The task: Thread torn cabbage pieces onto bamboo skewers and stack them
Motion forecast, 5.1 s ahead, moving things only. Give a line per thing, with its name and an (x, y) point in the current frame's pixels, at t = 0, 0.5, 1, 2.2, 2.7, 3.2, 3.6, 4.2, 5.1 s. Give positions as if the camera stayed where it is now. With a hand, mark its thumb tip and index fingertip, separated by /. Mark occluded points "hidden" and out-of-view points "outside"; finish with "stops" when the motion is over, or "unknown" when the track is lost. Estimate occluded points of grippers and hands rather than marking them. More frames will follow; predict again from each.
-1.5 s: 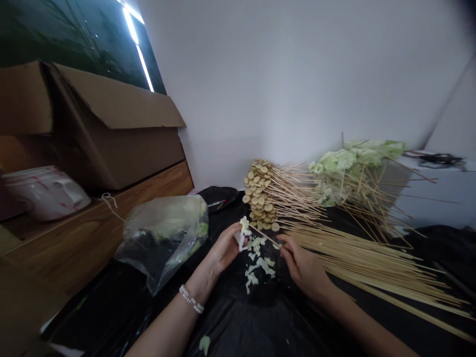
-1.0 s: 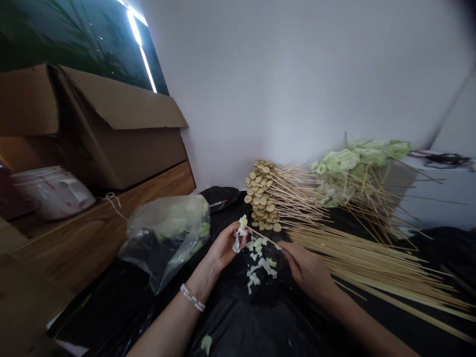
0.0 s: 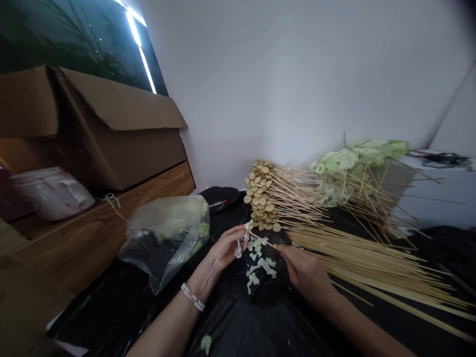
bamboo skewer: (271, 245) (271, 248) (274, 241) (267, 257) (266, 259) (268, 251) (273, 245) (273, 245) (282, 236)
torn pale cabbage pieces: (245, 235) (251, 240) (259, 233) (255, 247) (254, 249) (254, 243) (258, 237) (258, 233) (265, 224)
left hand: (247, 232)/(246, 228) (252, 237)/(250, 233) (247, 229)/(250, 230) (238, 223)/(247, 224) (244, 223)/(253, 229) (232, 216)/(248, 219) (245, 226)/(243, 227) (253, 233)/(253, 230) (261, 254)/(265, 248)
right hand: (287, 257)/(274, 250) (285, 258)/(273, 254) (286, 252)/(277, 254) (283, 265)/(270, 259) (281, 267)/(270, 264) (281, 259)/(269, 255) (285, 253)/(275, 249) (285, 254)/(275, 252) (291, 246)/(284, 241)

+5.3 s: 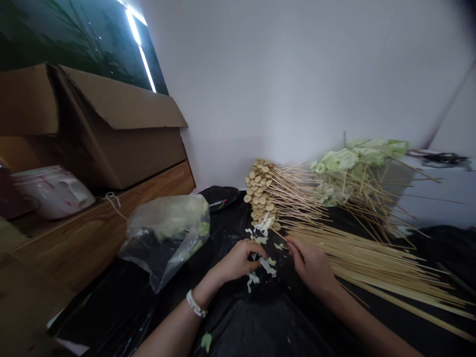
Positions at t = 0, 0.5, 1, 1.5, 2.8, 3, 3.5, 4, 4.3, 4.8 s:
bamboo skewer: (281, 235) (276, 240) stops
torn pale cabbage pieces: (265, 223) (261, 230) (260, 233) stops
small cabbage scraps: (266, 264) (246, 227) (248, 225) (252, 230) (244, 229) (242, 226) (241, 232) (244, 226) (239, 223) (245, 224)
left hand: (264, 263)/(271, 259) (248, 228)/(245, 228) (248, 227)/(246, 228) (251, 233)/(252, 231) (246, 226)/(243, 226) (244, 225)/(242, 227) (244, 227)/(242, 225) (243, 233)/(244, 223) (244, 227)/(242, 225) (250, 230)/(249, 226)
right hand: (291, 245)/(284, 241) (287, 249)/(278, 246) (285, 251)/(276, 249) stops

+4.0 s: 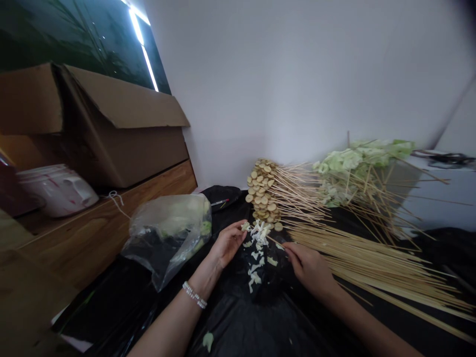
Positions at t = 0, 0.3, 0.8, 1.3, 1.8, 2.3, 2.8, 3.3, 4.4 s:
bamboo skewer: (277, 242) (276, 243) (276, 243) (276, 244) (277, 244) (285, 235) (284, 235) (276, 242) (275, 246)
torn pale cabbage pieces: (263, 231) (261, 232) (261, 233) (262, 234) (262, 234) (269, 222) (268, 221) (260, 230) (259, 236)
thin cabbage scraps: (255, 279) (255, 279) (255, 279) (255, 279) (255, 279) (256, 279) (260, 262) (243, 226) (250, 234)
left hand: (245, 233)/(246, 223) (246, 227)/(244, 225) (252, 230)/(251, 226) (251, 232)/(253, 226) (251, 234)/(259, 224) (262, 280)/(262, 273) (264, 268)/(265, 263) (244, 225)/(242, 222) (249, 231)/(249, 227)
right hand: (287, 251)/(280, 250) (287, 252)/(279, 251) (286, 252)/(280, 252) (288, 252)/(280, 253) (288, 253)/(280, 254) (295, 244)/(287, 243) (295, 244)/(287, 243) (288, 251)/(279, 250) (288, 255)/(277, 253)

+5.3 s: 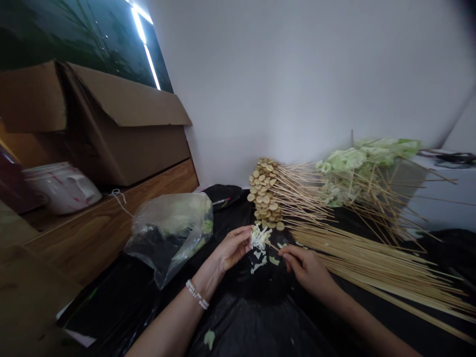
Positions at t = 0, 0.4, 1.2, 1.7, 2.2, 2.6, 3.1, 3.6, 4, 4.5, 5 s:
bamboo skewer: (275, 248) (273, 243) (273, 242) (274, 243) (274, 246) (274, 247) (283, 234) (295, 222) (320, 146) hidden hidden
torn pale cabbage pieces: (261, 237) (254, 224) (247, 221) (250, 223) (251, 228) (252, 231) (265, 214) (276, 197) (304, 126) hidden hidden
left hand: (254, 231)/(254, 228) (258, 232)/(258, 228) (255, 233)/(255, 222) (246, 222)/(251, 218) (243, 219)/(249, 216) (245, 222)/(252, 218) (241, 218)/(255, 216) (255, 232)/(256, 223) (254, 232)/(254, 223) (252, 231)/(253, 224) (251, 230)/(254, 226)
right hand: (284, 253)/(279, 262) (284, 252)/(278, 256) (286, 251)/(281, 260) (286, 252)/(283, 264) (284, 253)/(281, 262) (283, 253)/(281, 264) (288, 242)/(283, 249) (302, 231)/(291, 231) (326, 159)/(318, 156) (370, 144)/(368, 141) unknown

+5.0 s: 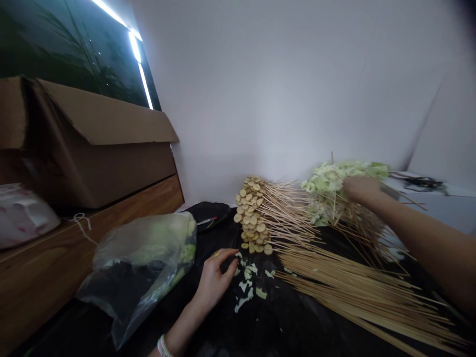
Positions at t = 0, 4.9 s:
clear plastic bag of cabbage: (143, 267) (155, 256)
left hand: (236, 259)/(240, 254) (162, 260)/(163, 259)

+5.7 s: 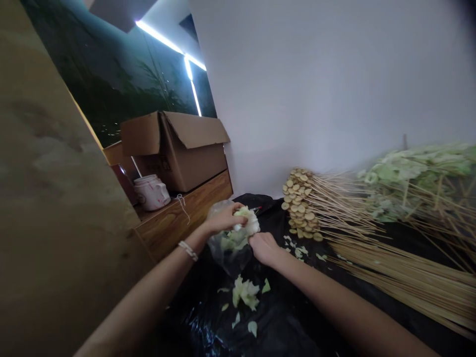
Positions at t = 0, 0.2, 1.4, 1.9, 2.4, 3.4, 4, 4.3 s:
clear plastic bag of cabbage: (229, 240) (227, 231) (230, 229) stops
large pale cabbage chunk: (247, 220) (257, 223) hidden (271, 224) (287, 230) (299, 238) stops
left hand: (246, 222)/(247, 213) (259, 227)/(259, 217) unknown
right hand: (257, 245)/(254, 248) (269, 245)/(260, 239) (285, 257)/(275, 245) unknown

